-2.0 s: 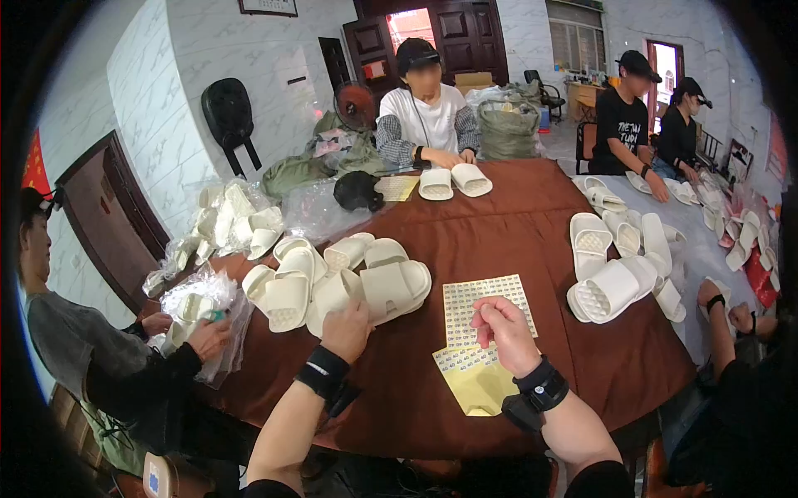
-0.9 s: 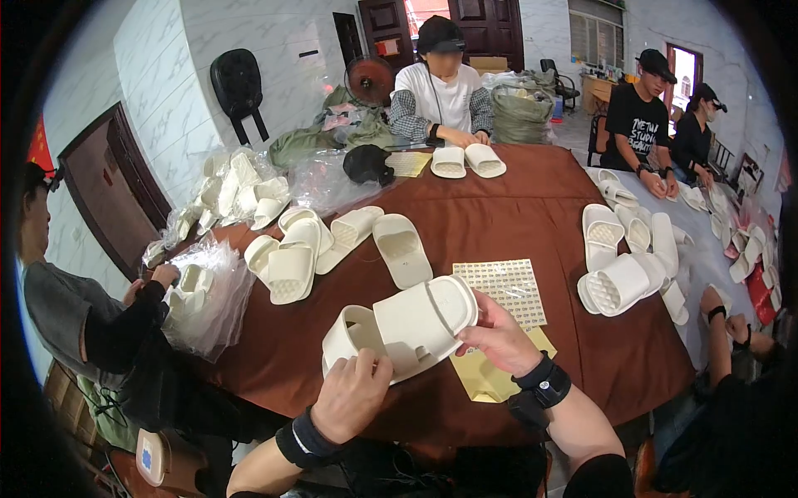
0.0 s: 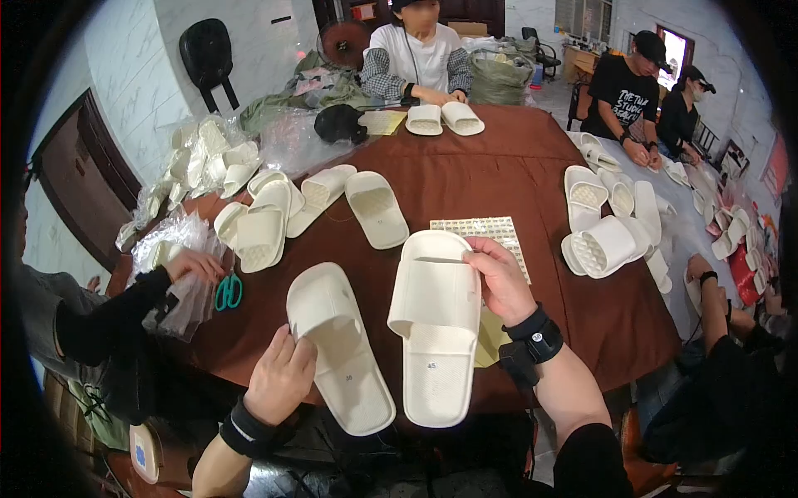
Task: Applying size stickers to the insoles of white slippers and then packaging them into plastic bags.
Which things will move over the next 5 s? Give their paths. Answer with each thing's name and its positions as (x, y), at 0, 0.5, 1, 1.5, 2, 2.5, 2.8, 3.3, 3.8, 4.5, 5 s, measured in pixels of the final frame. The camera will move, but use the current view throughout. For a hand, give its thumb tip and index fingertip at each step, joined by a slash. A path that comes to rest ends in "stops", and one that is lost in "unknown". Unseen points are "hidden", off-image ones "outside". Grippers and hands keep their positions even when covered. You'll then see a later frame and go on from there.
white slipper: (436, 326) (421, 331) stops
left hand: (306, 366)/(307, 352) (322, 389)/(327, 370) (379, 408)/(378, 390) (432, 421)/(434, 394) stops
right hand: (467, 252)/(456, 242) (437, 295)/(434, 255) (442, 290)/(436, 272) (432, 353)/(425, 349) (432, 354)/(423, 349) (430, 354)/(421, 349) (430, 354)/(422, 348) (436, 353)/(426, 348) (452, 354)/(448, 349) (449, 347)/(450, 340) (448, 348)/(447, 342)

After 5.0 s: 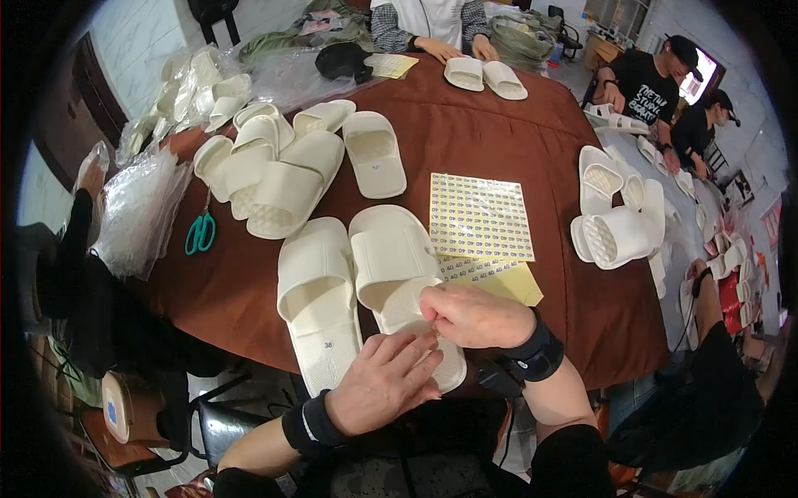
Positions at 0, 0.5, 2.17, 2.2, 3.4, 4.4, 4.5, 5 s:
white slipper: (319, 306) (319, 306) (319, 306) (319, 306) (319, 306) (332, 307) (336, 304) (334, 319)
white slipper: (401, 296) (401, 296) (401, 296) (401, 296) (401, 296) (407, 297) (412, 292) (440, 281)
left hand: (432, 396)/(439, 356) (432, 388)/(444, 357) (432, 384)/(438, 355) (432, 383)/(438, 353) (419, 402)/(431, 381) (298, 297)/(292, 248) (301, 295)/(298, 242) (289, 319)/(267, 277)
right hand: (437, 319)/(436, 312) (432, 316)/(432, 310) (423, 310)/(427, 306) (423, 310)/(427, 305) (431, 314)/(432, 306) (398, 240)/(398, 220) (388, 239)/(390, 209) (431, 223)/(443, 213)

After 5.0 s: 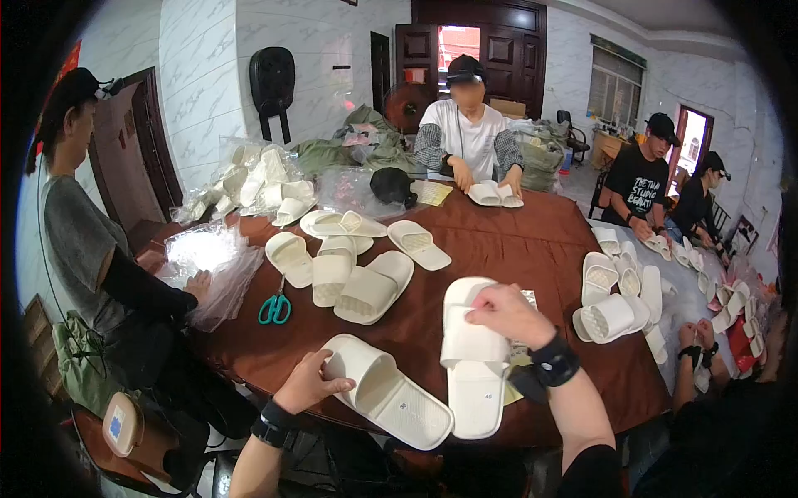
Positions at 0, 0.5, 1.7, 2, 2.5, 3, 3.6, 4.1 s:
white slipper: (387, 391) (381, 386) (418, 364) (493, 285) (614, 241) (595, 231) (448, 350) (492, 348)
white slipper: (475, 357) (478, 336) (461, 372) (540, 320) (626, 275) (616, 271) (507, 361) (553, 359)
left hand: (352, 385)/(334, 353) (332, 389)/(329, 398) (374, 384)/(368, 363) (370, 384)/(373, 364) (372, 396)/(373, 383) (370, 393)/(372, 378) (377, 316)/(384, 288) (398, 354)/(393, 316)
right hand: (470, 316)/(477, 311) (543, 303)/(544, 312) (489, 371)/(482, 372) (581, 331)/(577, 330) (641, 283)/(639, 281) (642, 282)/(635, 280) (548, 358)/(534, 356) (599, 357)/(591, 352)

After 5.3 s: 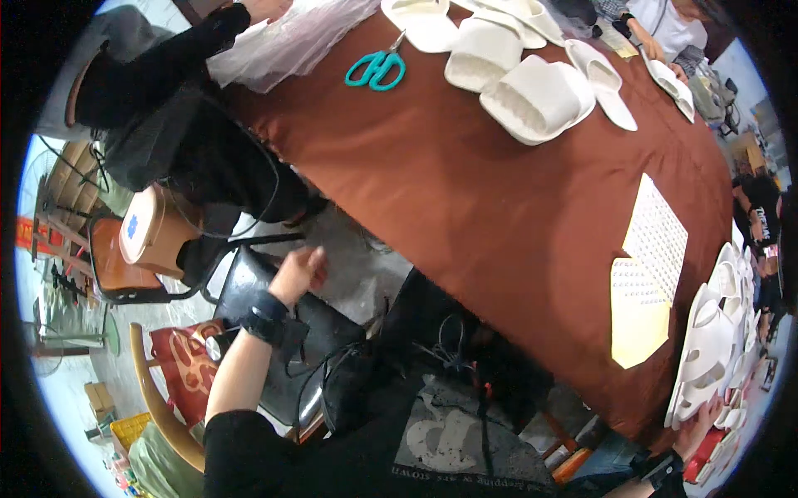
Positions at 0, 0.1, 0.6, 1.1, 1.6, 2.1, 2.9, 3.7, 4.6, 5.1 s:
white slipper: (698, 336) (697, 327) (707, 293) (712, 292) (715, 284) (720, 289) (712, 286) stops
white slipper: (703, 371) (696, 364) (702, 332) (715, 330) (718, 321) (722, 321) (715, 327) stops
nested pair of white slippers: (536, 100) (536, 100) (536, 100) (536, 100) (536, 100) (536, 100) (536, 100) (541, 104) (594, 199) (590, 211)
left hand: (320, 250)/(321, 269) (338, 295)/(335, 300) (386, 312)/(386, 305) (363, 265)/(356, 263) (278, 259)/(274, 260) (295, 88)/(291, 93) outside (498, 107)/(504, 93) (533, 140)/(529, 136) (500, 186)/(495, 177)
right hand: (706, 403)/(714, 394) (702, 393)/(712, 380) (717, 352)/(710, 356) (719, 371)/(720, 361) (734, 349)/(734, 337) (735, 339)/(734, 326) (631, 311)/(627, 300) (649, 252)/(642, 241) (696, 250)/(677, 222) (692, 243)/(674, 219)

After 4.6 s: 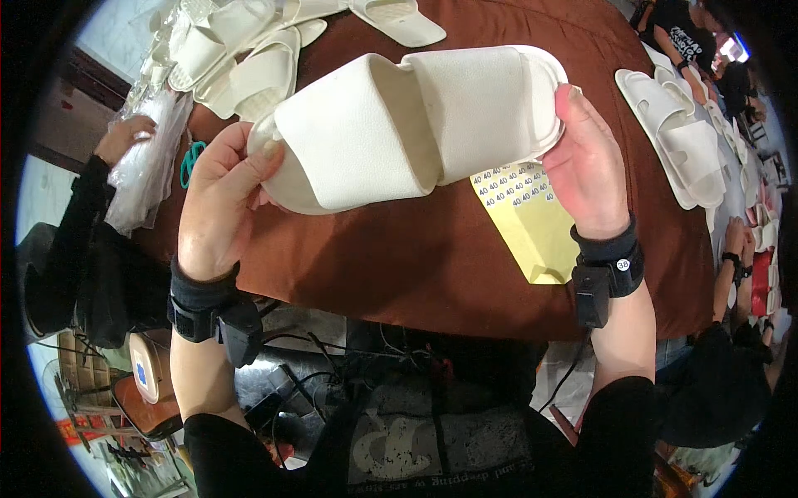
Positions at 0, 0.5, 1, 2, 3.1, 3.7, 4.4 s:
nested pair of white slippers: (409, 127) (429, 138) (421, 157) (360, 183) hidden hidden hidden
stack of clear plastic bags: (147, 159) (147, 159) (147, 159) (147, 159) (147, 159) (147, 159) (470, 135)
left hand: (271, 143)/(281, 136) (283, 195)/(287, 187) (369, 383)/(369, 380) (367, 396)/(368, 387) (366, 385)/(375, 371) (294, 243)/(346, 228) (424, 227)/(428, 196)
right hand: (572, 91)/(530, 78) (569, 88)/(531, 78) (534, 102)/(507, 106) (454, 371)/(446, 366) (554, 446)/(526, 427) (580, 213)/(563, 156) (482, 240)/(455, 196)

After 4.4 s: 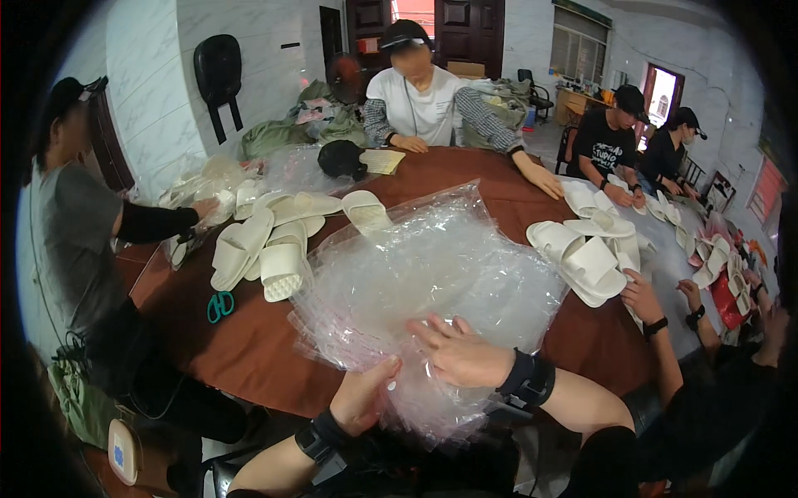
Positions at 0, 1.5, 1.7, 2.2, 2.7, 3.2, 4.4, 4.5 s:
stack of clear plastic bags: (426, 305) (438, 298) (436, 294) (414, 293) (413, 299) (411, 301) (455, 340) (458, 338)
left hand: (394, 361)/(396, 345) (359, 320)/(378, 307) (353, 316)/(377, 305) (333, 322)/(361, 311) (349, 354)/(362, 346) (381, 367)/(388, 342) (395, 391)/(414, 361) (390, 386)/(407, 355)
right hand: (435, 371)/(414, 346) (510, 414)/(477, 335) (498, 400)/(485, 334) (516, 377)/(532, 310) (492, 328)/(475, 303) (447, 305)/(412, 241) (475, 331)/(462, 318) (478, 331)/(468, 319)

